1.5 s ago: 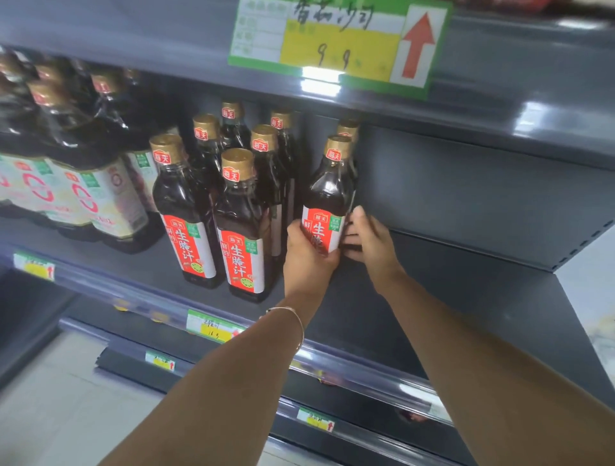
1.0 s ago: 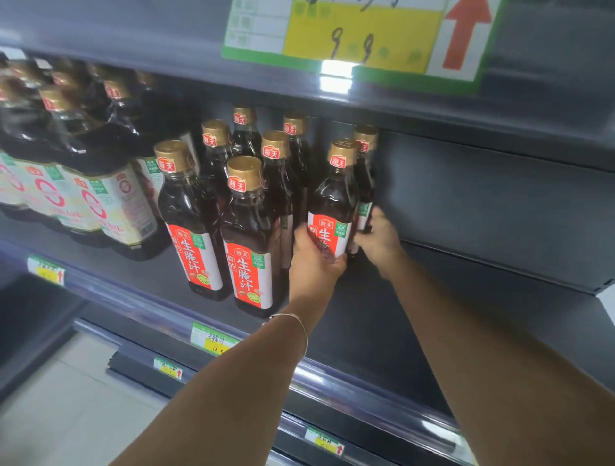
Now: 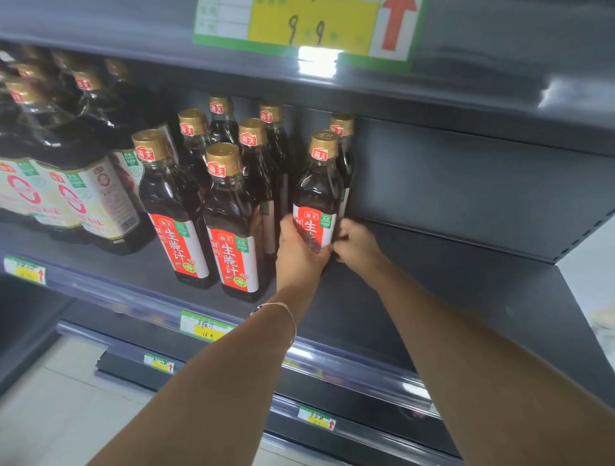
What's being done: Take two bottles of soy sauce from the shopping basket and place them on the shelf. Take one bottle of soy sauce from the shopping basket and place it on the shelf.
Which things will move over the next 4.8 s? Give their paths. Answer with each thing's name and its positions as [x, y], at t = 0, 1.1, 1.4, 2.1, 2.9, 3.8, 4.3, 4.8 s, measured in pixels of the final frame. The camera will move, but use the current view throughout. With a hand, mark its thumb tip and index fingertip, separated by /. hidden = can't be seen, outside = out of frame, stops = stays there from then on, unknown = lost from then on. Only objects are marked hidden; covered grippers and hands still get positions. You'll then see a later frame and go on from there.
gold-capped soy sauce bottle with red label: [315, 200] [332, 212] stops
left hand: [333, 245]/[303, 218] [71, 422]/[94, 401] outside outside outside outside outside outside
right hand: [338, 244]/[329, 236] [163, 406]/[173, 382] outside outside outside outside outside outside

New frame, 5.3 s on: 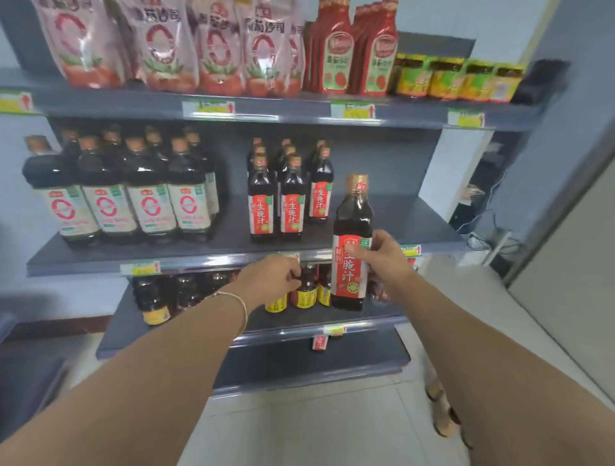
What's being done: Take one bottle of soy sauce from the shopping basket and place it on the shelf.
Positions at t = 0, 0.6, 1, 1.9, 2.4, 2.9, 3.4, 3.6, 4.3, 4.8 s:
gold-capped soy sauce bottle with red label: [352, 245] [342, 195] [333, 194] [324, 196] [323, 196] [327, 193] [321, 196] [321, 196] [326, 190] [318, 191]
left hand: [299, 279]/[299, 273] [320, 226]/[318, 220] [329, 214]/[322, 211] [320, 212]/[315, 212] [321, 211]/[314, 212] [316, 206]/[313, 210] [326, 204]/[314, 203] [324, 204]/[314, 203] [337, 213]/[329, 217] [332, 219]/[336, 217]
right hand: [344, 247]/[357, 241] [337, 201]/[344, 195] [329, 202]/[334, 195] [327, 221]/[328, 210] [324, 222]/[326, 211] [338, 209]/[334, 204] [330, 191]/[319, 195] [330, 190]/[318, 195] [343, 193]/[339, 197] [329, 186]/[326, 185]

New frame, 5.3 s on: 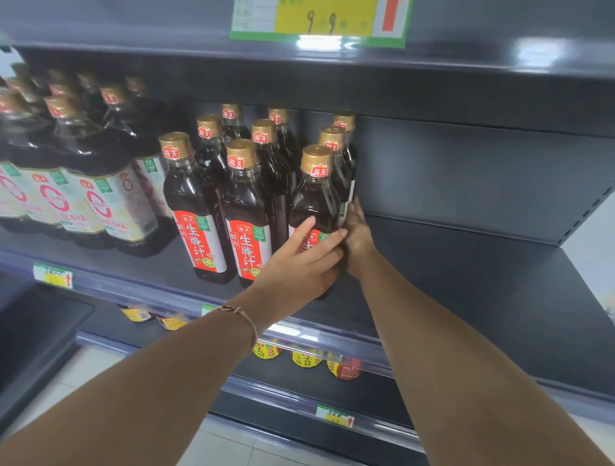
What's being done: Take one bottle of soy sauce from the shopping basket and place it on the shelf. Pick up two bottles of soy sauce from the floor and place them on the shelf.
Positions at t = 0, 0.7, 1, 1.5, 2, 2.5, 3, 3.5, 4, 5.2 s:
gold-capped soy sauce bottle with red label: [315, 213] [312, 221] [310, 226] [308, 229] [298, 229] stops
gold-capped soy sauce bottle with red label: [195, 211] [195, 211] [195, 211] [192, 203] [200, 205] [204, 206] [209, 204] [199, 205] [192, 207] [192, 207]
gold-capped soy sauce bottle with red label: [248, 214] [248, 214] [248, 214] [248, 214] [248, 214] [255, 217] [257, 209] [248, 216] [212, 223] [212, 223]
left hand: [321, 257]/[329, 262] [292, 276]/[323, 258] [233, 253]/[209, 197] [251, 246]/[183, 193] [228, 256]/[173, 211] [216, 256]/[194, 238] [217, 255]/[197, 228] [213, 258]/[181, 216] [235, 243]/[231, 219] [247, 272]/[248, 262]
right hand: [345, 203]/[347, 196] [347, 229]/[353, 223] [304, 257]/[324, 233] [299, 255]/[324, 238] [282, 279]/[314, 284] [257, 293]/[238, 254] [259, 294]/[243, 257] [253, 290]/[241, 259] [234, 184]/[241, 109] [258, 254]/[265, 218]

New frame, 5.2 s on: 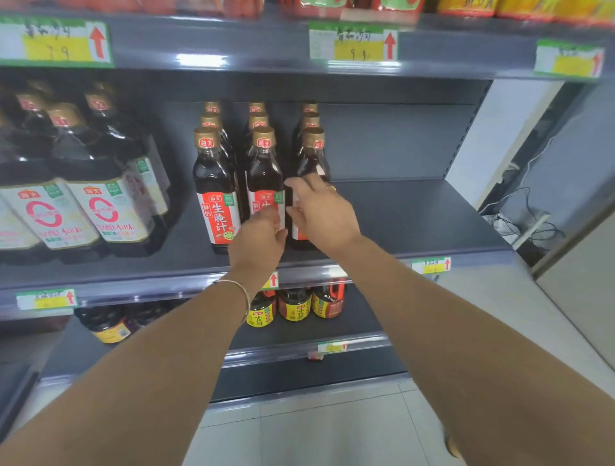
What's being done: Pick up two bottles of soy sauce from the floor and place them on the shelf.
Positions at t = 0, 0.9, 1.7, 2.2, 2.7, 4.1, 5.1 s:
black-capped soy sauce bottle with orange label: hidden outside outside outside outside [507, 227] [383, 171]
black-capped soy sauce bottle with orange label: hidden outside outside outside outside [542, 218] [401, 171]
left hand: [283, 228]/[278, 223] outside outside outside outside [558, 213]/[534, 203] [408, 158]/[379, 151]
right hand: [294, 210]/[290, 184] outside outside outside outside [565, 223]/[574, 195] [400, 181]/[405, 158]

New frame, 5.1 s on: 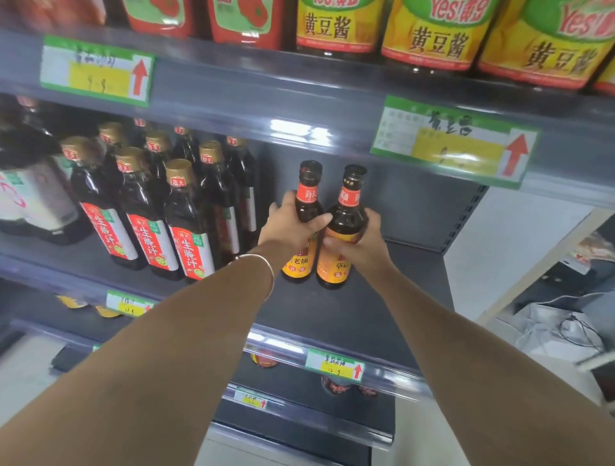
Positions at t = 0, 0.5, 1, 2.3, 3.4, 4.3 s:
black-capped soy sauce bottle with orange label: [303, 224] [312, 215] [329, 201] stops
black-capped soy sauce bottle with orange label: [342, 229] [353, 222] [366, 208] [362, 199] stops
left hand: [331, 217]/[306, 198] [324, 244]/[303, 211] [340, 232]/[319, 202] [321, 240]/[308, 225] outside outside
right hand: [322, 241]/[351, 215] [329, 252]/[357, 238] [340, 238]/[367, 229] [357, 249]/[390, 234] outside outside

